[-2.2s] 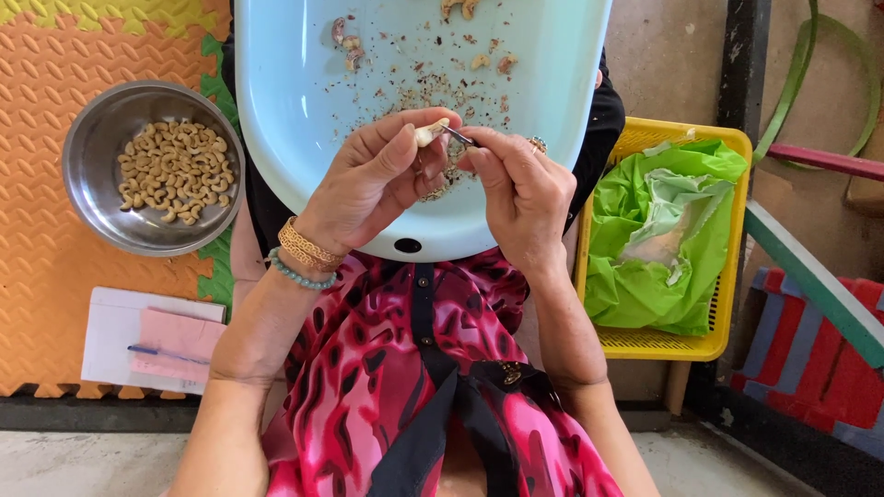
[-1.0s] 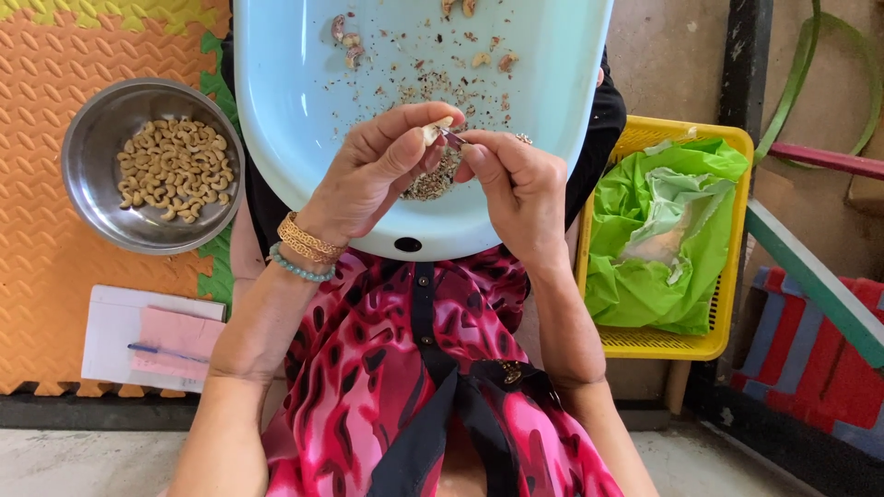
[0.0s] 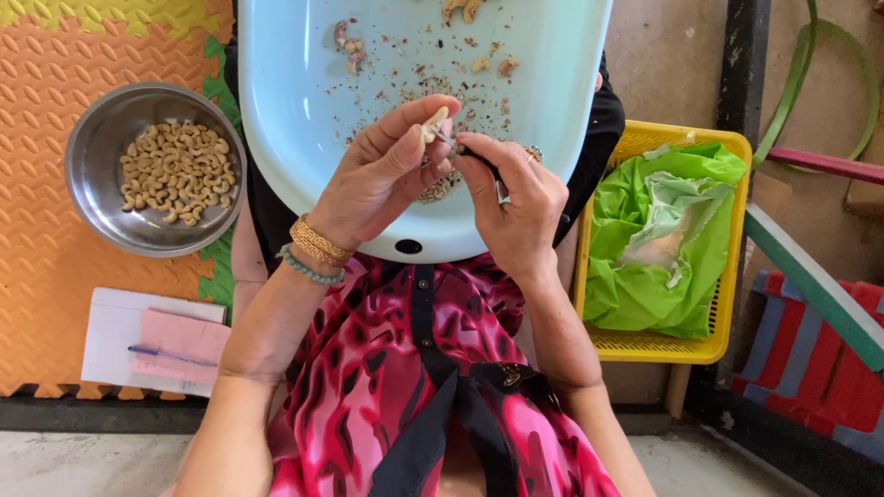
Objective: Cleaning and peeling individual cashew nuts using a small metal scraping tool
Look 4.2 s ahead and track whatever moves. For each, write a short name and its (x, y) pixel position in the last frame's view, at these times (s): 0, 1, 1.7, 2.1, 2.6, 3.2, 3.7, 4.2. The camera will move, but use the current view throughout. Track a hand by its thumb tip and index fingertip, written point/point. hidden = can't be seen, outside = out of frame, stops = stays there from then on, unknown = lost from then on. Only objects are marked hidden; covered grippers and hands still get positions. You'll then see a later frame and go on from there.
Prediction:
small metal scraping knife with black handle: (461, 149) (464, 144) (461, 146) (476, 143) (472, 138) (442, 157) stops
pale cashew nut: (434, 124) (440, 127) (440, 137) (437, 134) (437, 141) (378, 157) (418, 156) (418, 147)
left hand: (419, 132)/(451, 100) (430, 139)/(450, 104) (444, 156)/(451, 116) (420, 140)/(452, 123) (425, 119)/(443, 135) (370, 126)/(389, 144) (408, 152)/(427, 129) (425, 166)/(422, 133)
right hand: (466, 151)/(460, 137) (469, 147)/(470, 133) (466, 156)/(474, 140) (475, 154)/(480, 135) (484, 145)/(464, 119) (444, 162)/(433, 138) (450, 165)/(439, 143) (453, 168)/(445, 150)

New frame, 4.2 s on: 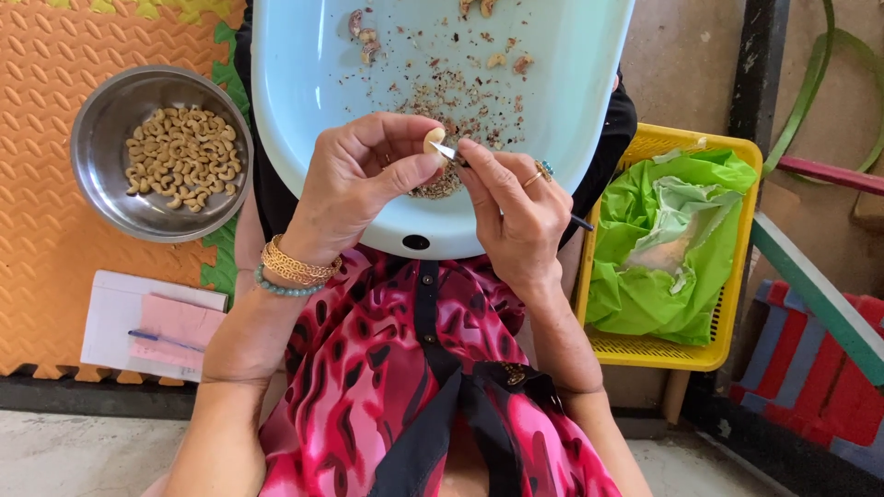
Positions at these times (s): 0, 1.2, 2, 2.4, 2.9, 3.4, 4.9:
small metal scraping knife with black handle: (457, 157) (493, 144) (501, 145) (499, 145) (525, 139) (516, 135) (485, 150)
tan cashew nut: hidden hidden hidden hidden (480, 105) (483, 145) (462, 147)
left hand: (440, 160)/(438, 126) (188, 42)/(159, 9) outside outside (460, 112)/(482, 104) (479, 158)/(487, 135) (445, 142)/(459, 131)
right hand: (468, 164)/(461, 145) (496, 156)/(498, 136) (503, 156)/(504, 136) (501, 158)/(504, 136) (498, 140)/(510, 110) (499, 135)/(496, 124) (492, 152)/(486, 134)

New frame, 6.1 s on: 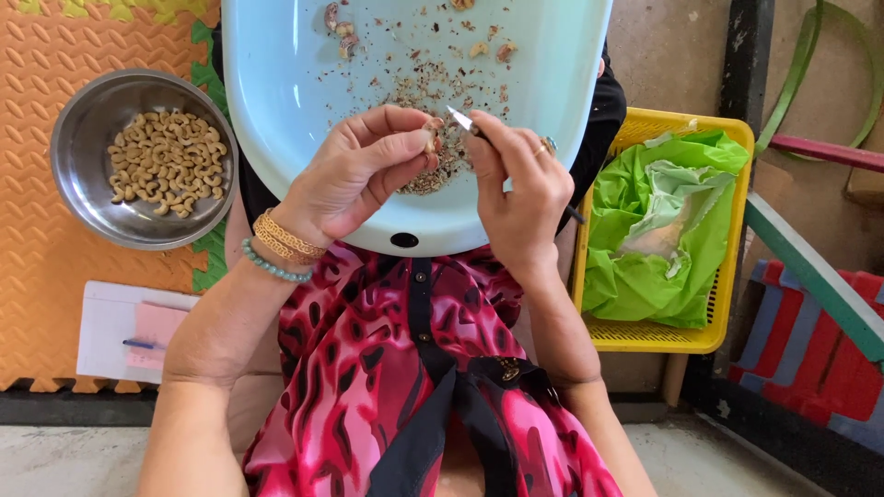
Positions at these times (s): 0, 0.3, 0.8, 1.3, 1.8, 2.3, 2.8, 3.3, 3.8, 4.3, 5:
small metal scraping knife with black handle: (475, 131) (469, 154) (472, 173) (475, 160) (484, 155) (475, 153) (487, 150) (494, 150) (500, 138) (499, 124) (453, 152)
tan cashew nut: (432, 135) (433, 143) (438, 154) (439, 145) (433, 143) (439, 146) (435, 146) (438, 151) (440, 148) (436, 138) (422, 128)
left hand: (415, 135)/(426, 121) (441, 150)/(441, 124) (439, 168)/(441, 141) (440, 156)/(441, 139) (429, 151)/(431, 137) (439, 153)/(445, 138) (434, 160)/(438, 138) (436, 162)/(431, 129) (440, 162)/(438, 133) (441, 151)/(442, 125) (430, 146)/(420, 117)
right hand: (475, 132)/(475, 114) (452, 141)/(445, 129) (465, 162)/(450, 154) (464, 153)/(450, 137) (450, 147)/(454, 134) (477, 151)/(451, 134) (443, 148)/(447, 139) (453, 151)/(455, 142) (458, 138)/(459, 125) (486, 128)/(468, 107) (457, 163)/(452, 135)

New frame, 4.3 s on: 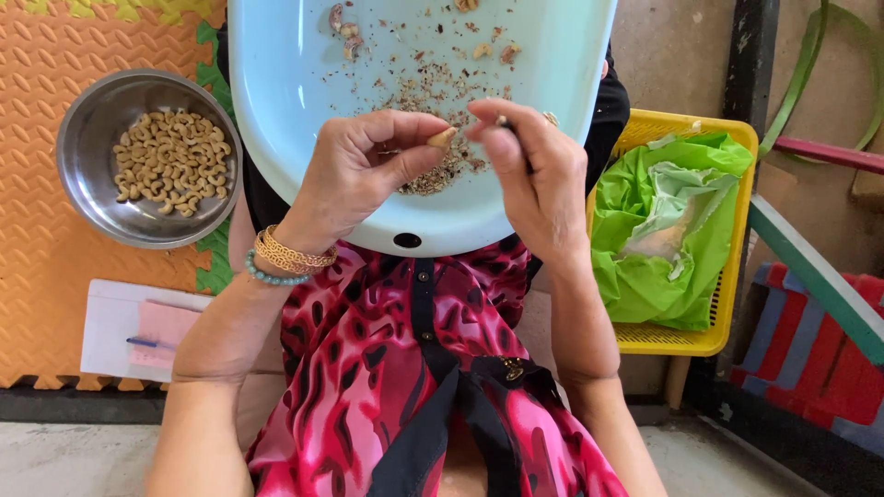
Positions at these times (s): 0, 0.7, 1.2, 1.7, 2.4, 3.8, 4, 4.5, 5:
small metal scraping knife with black handle: (504, 124) (457, 151) (454, 154) (461, 152) (473, 147) (459, 153) (446, 161) (444, 160) (453, 153)
tan cashew nut: (441, 138) (427, 128) (426, 129) (425, 137) (432, 144) (424, 145) (420, 142) stops
left hand: (445, 151)/(447, 125) (435, 146)/(425, 117) (437, 145)/(425, 119) (433, 152)/(424, 125) (435, 160)/(434, 134) (430, 162)/(423, 133) (427, 157)/(419, 128) (423, 157)/(411, 130) (422, 164)/(410, 133)
right hand: (491, 127)/(473, 107) (461, 163)/(457, 135) (460, 166)/(454, 140) (467, 159)/(451, 142) (474, 157)/(465, 128) (464, 164)/(452, 139) (456, 172)/(445, 150) (450, 169)/(441, 145) (460, 164)/(448, 141)

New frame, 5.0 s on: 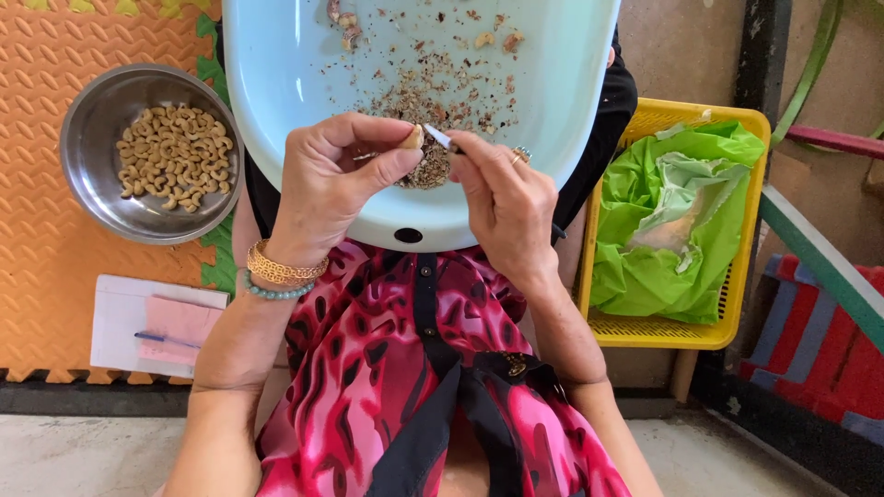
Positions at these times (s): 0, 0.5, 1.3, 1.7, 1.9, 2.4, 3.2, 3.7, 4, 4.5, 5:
small metal scraping knife with black handle: (452, 146) (441, 154) (440, 153) (438, 155) (439, 154) (443, 148) (435, 153) (448, 138) (448, 147) (436, 154) (434, 152)
left hand: (420, 157)/(407, 126) (413, 156)/(404, 126) (415, 147)/(408, 124) (411, 144)/(413, 127) (410, 144)/(412, 129) (412, 149)/(411, 129) (410, 151)/(404, 127) (407, 153)/(409, 139) (390, 145)/(409, 136) (404, 151)/(415, 135) (402, 151)/(409, 134)
right hand: (459, 157)/(446, 134) (449, 163)/(440, 142) (450, 164)/(438, 143) (446, 164)/(436, 140) (446, 164)/(436, 140) (454, 160)/(439, 139) (442, 161)/(430, 139) (453, 147)/(440, 131) (455, 150)/(437, 137) stops

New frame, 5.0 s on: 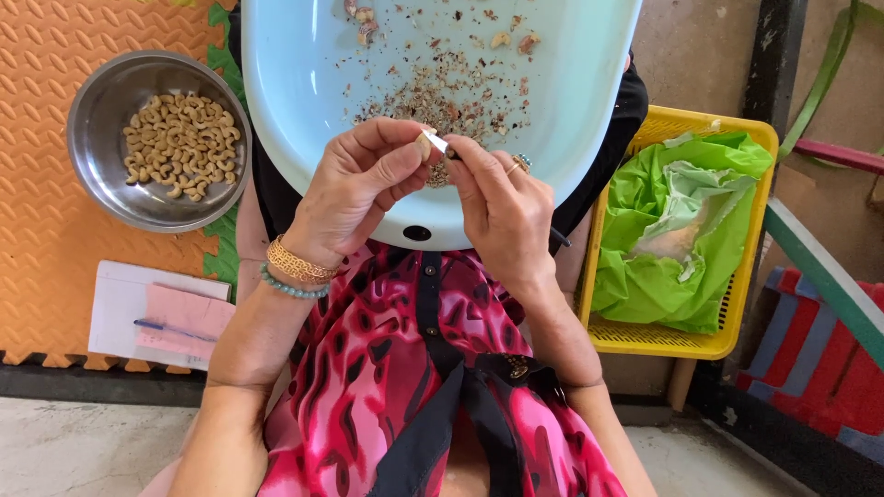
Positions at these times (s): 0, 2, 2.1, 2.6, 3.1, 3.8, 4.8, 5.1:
small metal scraping knife with black handle: (449, 150) (475, 133) (475, 133) (474, 136) (487, 135) (470, 161) (465, 160) (459, 161)
cashew nut with brown skin: hidden hidden hidden hidden (456, 84) (449, 129) (448, 127) (443, 132)
right hand: (458, 160)/(447, 138) (480, 144)/(476, 124) (480, 146)/(476, 125) (476, 150)/(479, 130) (492, 150)/(487, 130) (478, 171)/(468, 152) (471, 174)/(470, 147) (465, 175)/(464, 148)

